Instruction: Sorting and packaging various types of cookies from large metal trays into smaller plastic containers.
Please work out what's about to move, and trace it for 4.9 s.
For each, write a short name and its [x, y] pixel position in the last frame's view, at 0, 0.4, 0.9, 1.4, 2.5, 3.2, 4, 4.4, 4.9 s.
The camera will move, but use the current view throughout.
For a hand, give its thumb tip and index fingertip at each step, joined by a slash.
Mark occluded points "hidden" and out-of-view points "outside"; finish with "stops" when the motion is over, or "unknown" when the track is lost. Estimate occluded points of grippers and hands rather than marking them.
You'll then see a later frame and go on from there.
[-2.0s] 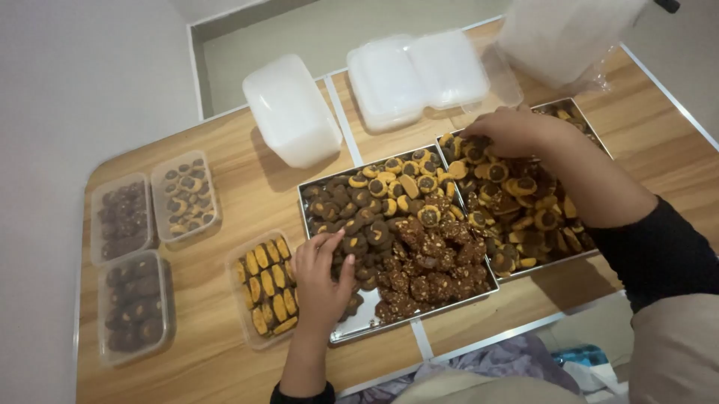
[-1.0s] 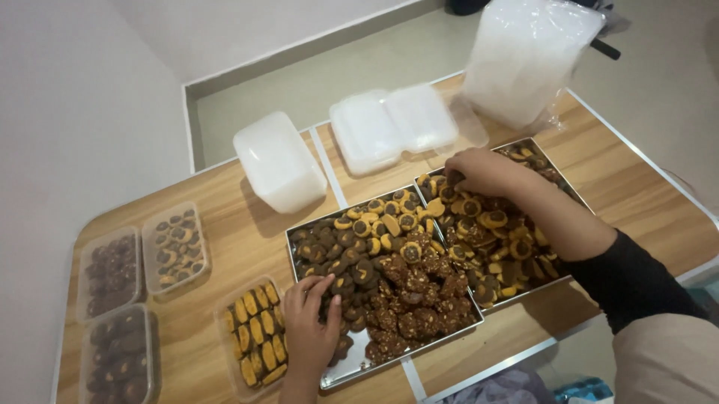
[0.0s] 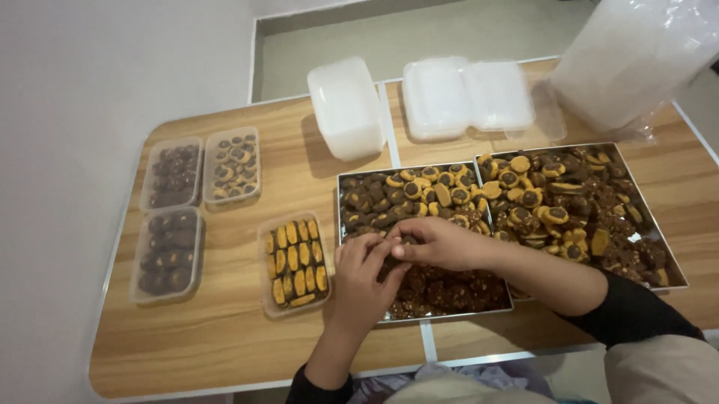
clear plastic lid: [541, 110] [541, 110] [541, 110] [541, 110] [541, 110] [539, 105] [538, 105] [531, 108] [501, 94]
round dark chocolate cookie with nut topping: [395, 246] [390, 255] [380, 283] stops
left hand: [415, 265]/[398, 242] [391, 274]/[381, 251] [380, 299]/[376, 278] [368, 297]/[367, 278] [433, 131]/[434, 127] [497, 147]/[512, 132] [495, 147]/[512, 129] [499, 150]/[513, 132] [467, 87]/[468, 88]
right hand: [389, 250]/[389, 251] [401, 218]/[391, 234] [389, 201]/[389, 192] [478, 190]/[466, 173] [491, 213]/[487, 202] stops

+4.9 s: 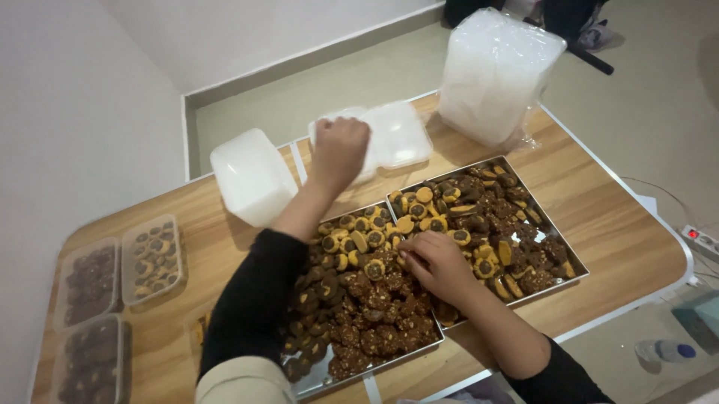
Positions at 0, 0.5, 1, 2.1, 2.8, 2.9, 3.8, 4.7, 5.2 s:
clear plastic lid: [389, 141] [321, 192] [318, 259] [317, 289] [317, 285] [323, 280] [333, 280] [341, 275] [342, 276]
left hand: [359, 140]/[360, 141] [275, 219]/[273, 213] [290, 300]/[282, 291] [275, 298]/[285, 300] [275, 298]/[283, 298] [291, 295]/[281, 294] [294, 297]/[282, 289] [315, 309]/[287, 283] [323, 315]/[283, 277]
right hand: [403, 254]/[397, 247] [404, 255]/[397, 247] [379, 255]/[369, 246] [376, 285]/[360, 253] [360, 303]/[370, 223] [364, 284]/[360, 251] [370, 270]/[381, 270] [391, 254]/[402, 274] [392, 254]/[404, 280]

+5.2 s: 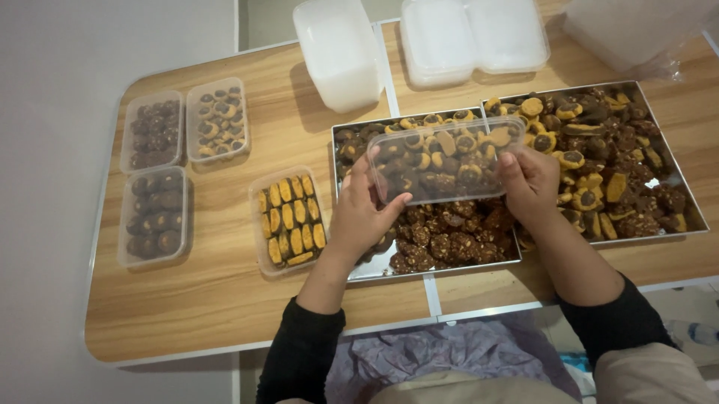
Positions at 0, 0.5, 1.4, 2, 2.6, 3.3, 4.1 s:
clear plastic lid: [446, 160] [449, 159] [442, 174] [472, 146] [459, 154] stops
left hand: [408, 201]/[374, 151] [404, 196]/[368, 150] [323, 186]/[334, 137] [362, 200]/[379, 144] [352, 201]/[377, 146] [358, 199]/[390, 151] [353, 195]/[382, 148]
right hand: [507, 149]/[504, 184] [512, 149]/[509, 186] [496, 161]/[509, 184] [533, 140]/[525, 174] [515, 143]/[513, 177] [522, 141]/[512, 174] [520, 142]/[511, 171]

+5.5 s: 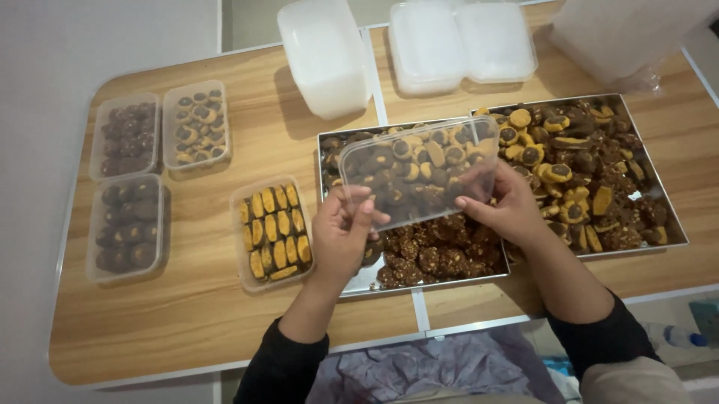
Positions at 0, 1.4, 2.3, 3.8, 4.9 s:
clear plastic lid: [419, 172] [429, 166] [422, 192] [423, 200] [342, 229]
left hand: [368, 203]/[368, 193] [381, 207]/[360, 163] [390, 218]/[351, 195] [361, 203]/[368, 209] [305, 300]/[326, 297]
right hand: [455, 202]/[461, 177] [489, 170]/[478, 180] [463, 209]/[473, 210] [488, 192]/[474, 179] [348, 194]/[340, 165]

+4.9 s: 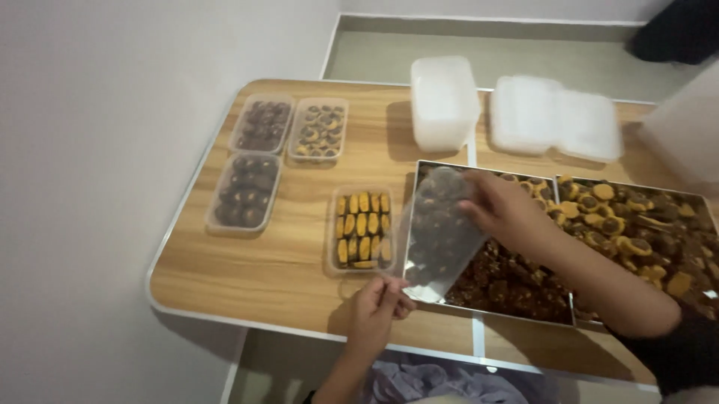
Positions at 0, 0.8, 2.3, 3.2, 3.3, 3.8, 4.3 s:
clear plastic lid: [443, 233] [374, 228] [364, 236] [361, 229] [352, 226] [322, 203] [319, 197]
clear container of oblong yellow and chocolate cookies: [363, 230] [363, 230] [365, 238] [362, 231] [353, 228] [322, 205] [319, 199]
left hand: [394, 282]/[406, 288] [364, 274]/[386, 283] [373, 281]/[341, 223] [381, 260]/[359, 226] [374, 255]/[352, 224] [348, 222]/[321, 202] [343, 207]/[315, 194]
right hand: [459, 206]/[456, 183] [384, 199]/[370, 180] [421, 229]/[362, 193] [406, 238]/[370, 186] [425, 244]/[395, 190] [574, 298]/[570, 219] [631, 326]/[641, 258]

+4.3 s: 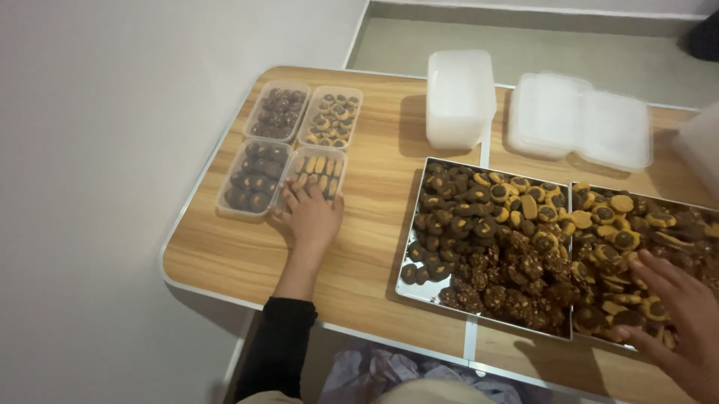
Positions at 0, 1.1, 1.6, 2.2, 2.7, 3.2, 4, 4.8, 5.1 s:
left hand: [337, 195]/[311, 181] [288, 191]/[249, 184] [369, 144]/[354, 120] [348, 144]/[339, 122] [347, 215]/[335, 184] [340, 215]/[333, 187] [363, 204]/[355, 185] [438, 125]/[447, 125] [442, 119]/[446, 128]
right hand: [618, 326]/[634, 257] [620, 318]/[635, 268] [634, 329]/[661, 285] [647, 331]/[670, 290] [679, 338]/[709, 297] [666, 333]/[693, 297] outside [638, 379]/[635, 369] [629, 373]/[634, 363]

